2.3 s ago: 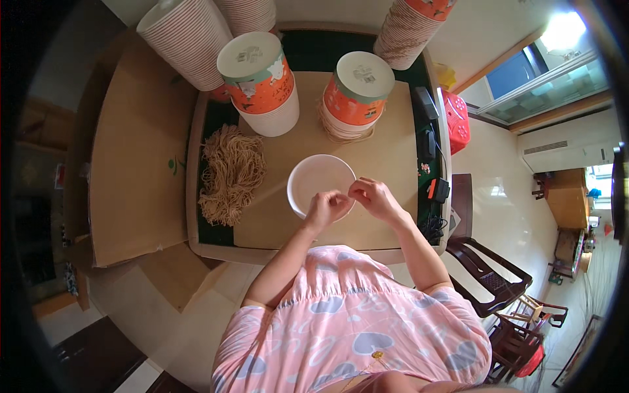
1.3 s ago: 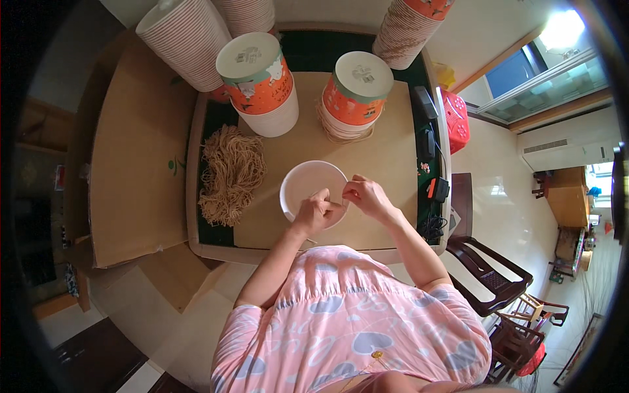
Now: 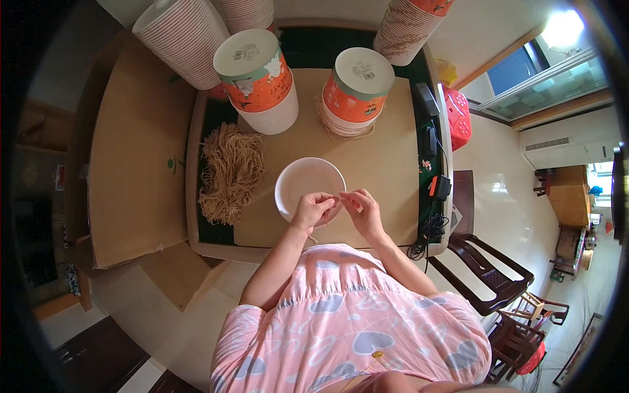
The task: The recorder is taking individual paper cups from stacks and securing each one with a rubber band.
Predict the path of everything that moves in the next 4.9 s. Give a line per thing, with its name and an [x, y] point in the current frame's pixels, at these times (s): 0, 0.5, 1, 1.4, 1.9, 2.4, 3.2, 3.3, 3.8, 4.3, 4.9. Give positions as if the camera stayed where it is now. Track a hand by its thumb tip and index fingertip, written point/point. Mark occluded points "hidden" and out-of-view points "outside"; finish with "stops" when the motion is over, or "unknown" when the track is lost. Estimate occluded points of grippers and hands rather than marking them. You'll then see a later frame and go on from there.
left hand: [333, 198]/[337, 199] [333, 199]/[337, 198] [336, 202]/[338, 201] [333, 199]/[333, 193] [331, 196]/[334, 193] [332, 200]/[332, 196] [322, 204]/[323, 202] stops
right hand: [345, 203]/[341, 195] [343, 200]/[344, 197] [343, 200]/[345, 197] [343, 200]/[344, 196] [343, 200]/[345, 196] [342, 203]/[343, 193] [336, 204]/[334, 196] [336, 204]/[335, 197] [334, 207]/[332, 204] stops

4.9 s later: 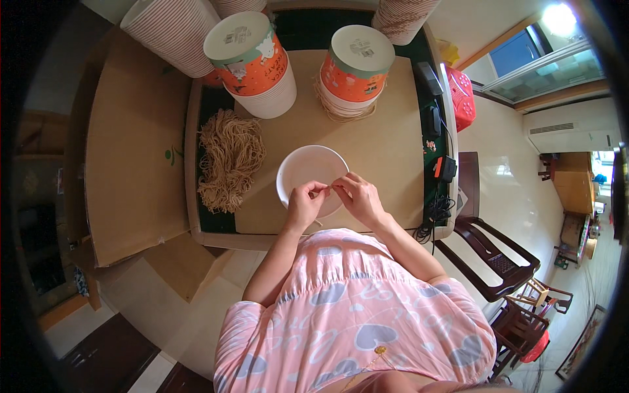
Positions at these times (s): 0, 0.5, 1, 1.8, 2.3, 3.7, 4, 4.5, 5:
orange paper cup with white interior: [313, 180] [312, 180] [311, 180] [312, 180] [313, 181] [337, 165] [338, 167] [345, 157] [350, 163]
tan string: [329, 187] [329, 188] [330, 191] [329, 194] [346, 206] [328, 155] [319, 163] [345, 176] [342, 182]
left hand: [325, 190]/[327, 188] [324, 189]/[326, 189] [327, 194]/[327, 194] [328, 194]/[329, 195] [356, 220]/[356, 218] [318, 181]/[326, 161] [312, 195]/[322, 176] [342, 194]/[340, 190] [350, 200]/[350, 195]
right hand: [338, 189]/[337, 187] [338, 188]/[336, 187] [338, 189]/[337, 188] [338, 196]/[338, 191] [350, 201]/[352, 198] [335, 195]/[329, 190] [353, 183]/[348, 176] [357, 170]/[354, 165] [351, 178]/[345, 185]

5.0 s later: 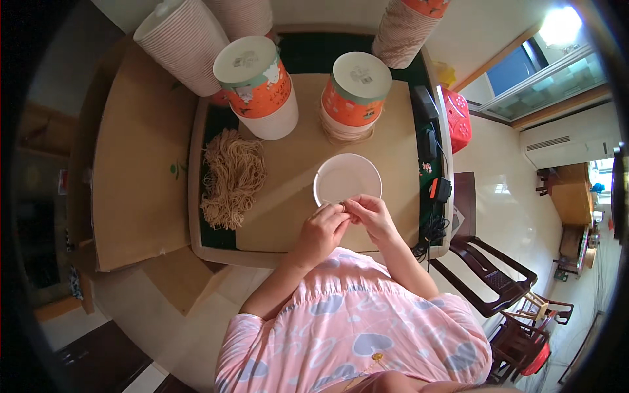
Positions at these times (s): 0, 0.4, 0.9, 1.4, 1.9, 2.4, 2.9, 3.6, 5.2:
orange paper cup with white interior: [348, 186] [347, 187] [348, 186] [349, 189] [345, 178] [321, 186] [321, 186] [322, 184] [329, 194]
tan string: [340, 203] [352, 216] [358, 217] [367, 225] [360, 208] [325, 205] [327, 205] [324, 202] [319, 208]
left hand: [347, 221]/[348, 216] [355, 225]/[354, 224] [363, 228]/[361, 226] [362, 238]/[358, 238] [367, 202]/[367, 199] [334, 208]/[338, 199] [344, 210]/[349, 196] [339, 206]/[345, 193] [359, 209]/[358, 202]
right hand: [349, 200]/[344, 207] [390, 192]/[383, 195] [375, 205]/[368, 209] [406, 193]/[399, 194] [386, 201]/[382, 205] [348, 207]/[345, 207] [351, 207]/[347, 207] [349, 202]/[346, 204] [366, 206]/[364, 209]

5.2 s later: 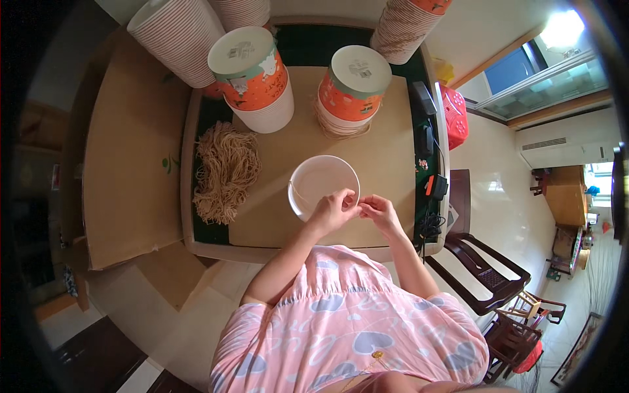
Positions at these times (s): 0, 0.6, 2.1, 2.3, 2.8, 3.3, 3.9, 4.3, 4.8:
orange paper cup with white interior: [323, 190] [309, 176] [328, 191] [329, 191] [326, 191] stops
tan string: [313, 203] [309, 194] [346, 206] [348, 203] [348, 200] [355, 196] stops
left hand: [354, 205]/[352, 198] [328, 193]/[329, 184] [347, 198]/[348, 198] [346, 198]/[348, 199] [344, 199]/[346, 191] [355, 203]/[358, 194] [354, 200]/[351, 198] [350, 201]/[349, 199] [347, 202]/[345, 201]
right hand: [361, 202]/[359, 205] [341, 191]/[340, 187] [363, 206]/[360, 198] [359, 207]/[352, 194] [354, 204]/[358, 184] [361, 200]/[368, 182] [367, 195]/[357, 177] [368, 193]/[364, 186] [367, 194]/[364, 187]

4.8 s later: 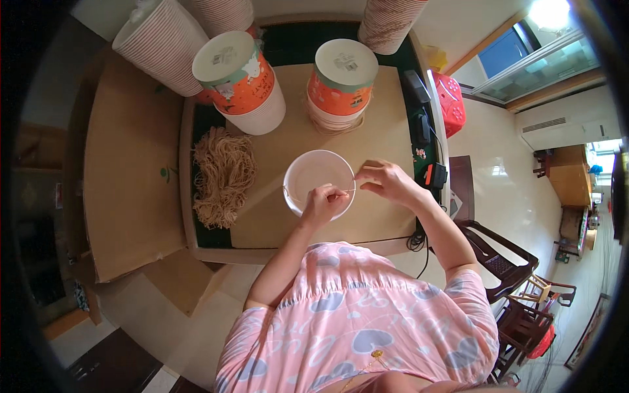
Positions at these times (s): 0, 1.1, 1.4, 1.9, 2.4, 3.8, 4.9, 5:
tan string: [349, 190] [342, 193] [343, 193] [346, 194] [348, 192] [340, 195] stops
left hand: [345, 197]/[343, 196] [336, 192]/[337, 191] [339, 175]/[338, 180] [343, 191]/[343, 194] [346, 198]/[343, 196] [333, 194]/[334, 195] stops
right hand: [364, 187]/[360, 180] [350, 196]/[354, 193] [348, 198]/[351, 196] [351, 199]/[352, 197] [350, 195]/[348, 195] [346, 200]/[344, 193] stops

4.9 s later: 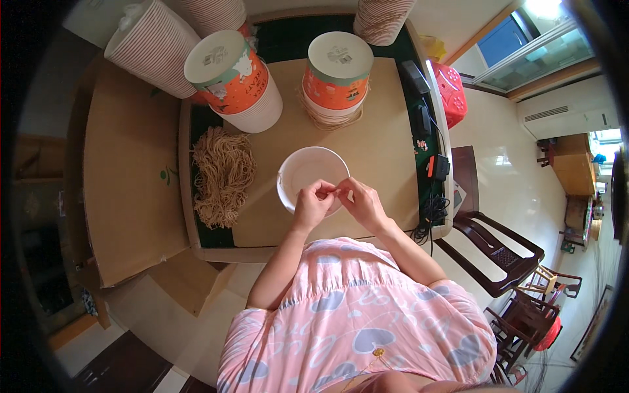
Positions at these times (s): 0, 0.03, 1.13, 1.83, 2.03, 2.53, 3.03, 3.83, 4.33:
left hand: [333, 193]/[334, 190] [333, 193]/[334, 189] [332, 190]/[332, 192] [333, 196]/[333, 196] [329, 192]/[333, 194] [329, 194]/[335, 195] [331, 193]/[335, 195] [329, 191]/[328, 192] [338, 201]/[338, 203]

